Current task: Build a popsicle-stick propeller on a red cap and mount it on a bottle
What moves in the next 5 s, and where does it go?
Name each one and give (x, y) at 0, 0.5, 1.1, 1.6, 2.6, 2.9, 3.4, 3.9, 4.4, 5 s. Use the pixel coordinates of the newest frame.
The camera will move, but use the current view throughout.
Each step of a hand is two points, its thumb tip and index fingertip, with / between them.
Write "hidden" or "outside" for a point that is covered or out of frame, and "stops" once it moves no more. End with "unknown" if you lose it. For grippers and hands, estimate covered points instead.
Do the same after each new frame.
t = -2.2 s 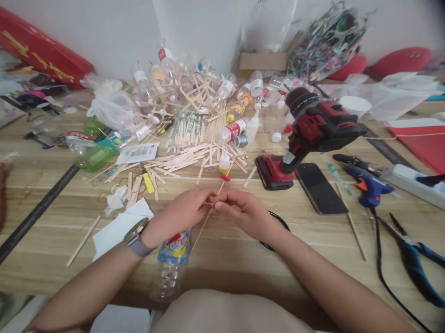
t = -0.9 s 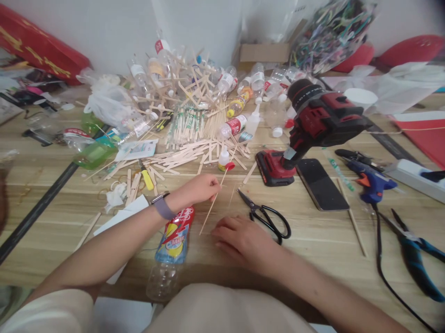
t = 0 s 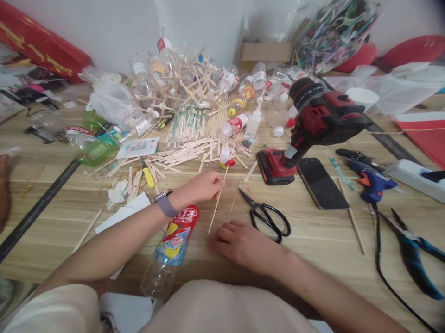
wooden skewer with red cap and popsicle-stick propeller: (223, 179) (225, 182) (222, 191) (222, 190) (228, 188) (227, 190) (229, 191) (232, 194) (229, 196) (228, 197)
clear plastic bottle with red and blue label: (173, 242) (173, 242) (173, 242) (173, 242) (173, 242) (173, 242) (173, 242) (171, 253) (174, 230) (167, 222)
thin yellowish rubber band: hidden hidden hidden hidden (222, 187) (224, 189) (227, 193) (217, 196) (219, 193) (212, 194)
left hand: (223, 184)/(219, 193) (226, 188)/(220, 196) (216, 203)/(211, 210) (216, 204)/(212, 209) (219, 190)/(213, 201) (229, 190)/(217, 201) (228, 191)/(218, 206) (204, 214)/(200, 192) (210, 182)/(208, 177) (182, 243)/(202, 230)
right hand: (220, 247)/(214, 248) (233, 205)/(234, 204) (225, 215)/(218, 210) (221, 215)/(216, 205) (225, 188)/(221, 190) (221, 194)/(219, 195) (224, 194)/(226, 197) (227, 196)/(233, 201) (224, 199)/(233, 205) (224, 200)/(231, 206)

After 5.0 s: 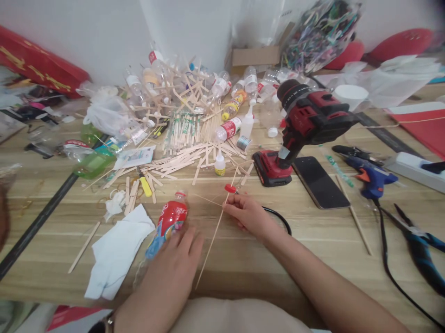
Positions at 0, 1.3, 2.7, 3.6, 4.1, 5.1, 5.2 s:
wooden skewer with red cap and popsicle-stick propeller: (225, 203) (229, 190) (223, 197) stops
thin yellowish rubber band: (209, 200) hidden (219, 209) hidden hidden hidden (221, 208)
left hand: (180, 253)/(201, 238) (218, 209)/(227, 211) (217, 209)/(218, 215) (215, 213)/(217, 217) (218, 215)/(217, 221) (221, 212)/(222, 217) (221, 209)/(222, 216)
right hand: (221, 206)/(228, 211) (225, 205)/(225, 189) (222, 211)/(220, 215) (225, 211)/(222, 215) (223, 211)/(218, 215) (224, 219)/(212, 213) (230, 210)/(223, 207)

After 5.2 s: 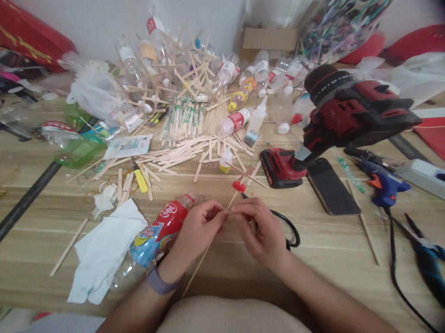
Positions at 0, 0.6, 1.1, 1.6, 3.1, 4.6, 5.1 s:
right hand: (238, 215)/(231, 212) (228, 205)/(228, 211) (232, 206)/(229, 213) (236, 209)/(227, 216) (235, 200)/(231, 194) (234, 200)/(237, 200) (231, 201)/(236, 201)

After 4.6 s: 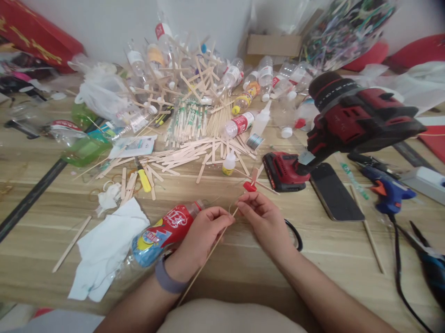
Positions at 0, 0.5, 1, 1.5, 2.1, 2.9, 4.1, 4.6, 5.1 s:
left hand: (236, 217)/(230, 225) (236, 216)/(229, 223) (235, 215)/(233, 225) (234, 210)/(227, 218) (229, 209)/(226, 219) (229, 208)/(227, 217) (224, 213)/(223, 221) (221, 218)/(221, 225) (226, 209)/(228, 222)
right hand: (237, 202)/(240, 202) (234, 203)/(238, 203) (237, 206)/(247, 206) (232, 210)/(234, 213) (234, 214)/(229, 221) (234, 215)/(230, 221) (233, 214)/(228, 218) (232, 216)/(227, 224) (239, 214)/(231, 223)

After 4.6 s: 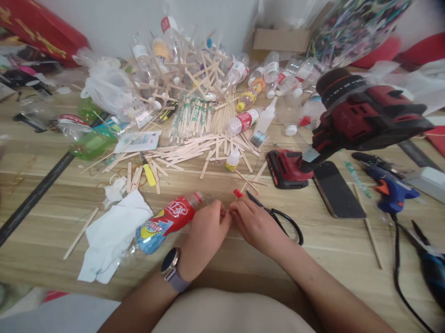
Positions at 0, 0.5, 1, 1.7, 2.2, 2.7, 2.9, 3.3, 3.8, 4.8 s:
wooden skewer with red cap and popsicle-stick propeller: (236, 198) (235, 196) (234, 196) (238, 196) (246, 195) (213, 197) (208, 193) (195, 189) (180, 189) (193, 198)
left hand: (224, 212)/(224, 220) (229, 204)/(231, 216) (229, 206)/(235, 210) (229, 211)/(237, 210) (241, 213)/(243, 224) (210, 190)/(212, 196) (208, 182)/(203, 191) (193, 178)/(187, 188) (176, 176)/(170, 186) (204, 186)/(198, 192)
right hand: (235, 211)/(230, 218) (242, 209)/(234, 217) (238, 210)/(229, 212) (235, 210)/(232, 214) (235, 207)/(243, 210) (244, 199)/(244, 209) (218, 217)/(205, 204) (217, 223)/(214, 228) (225, 219)/(223, 223) (224, 245)/(209, 205)

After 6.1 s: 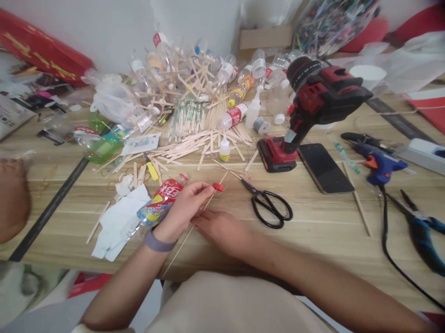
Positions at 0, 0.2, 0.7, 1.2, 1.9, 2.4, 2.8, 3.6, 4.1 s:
wooden skewer with red cap and popsicle-stick propeller: (211, 199) (212, 199) (215, 189) (219, 188) (219, 190) (222, 190) (220, 191) stops
left hand: (217, 188)/(212, 196) (217, 189)/(214, 197) (216, 182)/(213, 191) (216, 187)/(214, 194) (213, 190)/(210, 198) (214, 191)/(210, 199) (208, 194)/(205, 202) stops

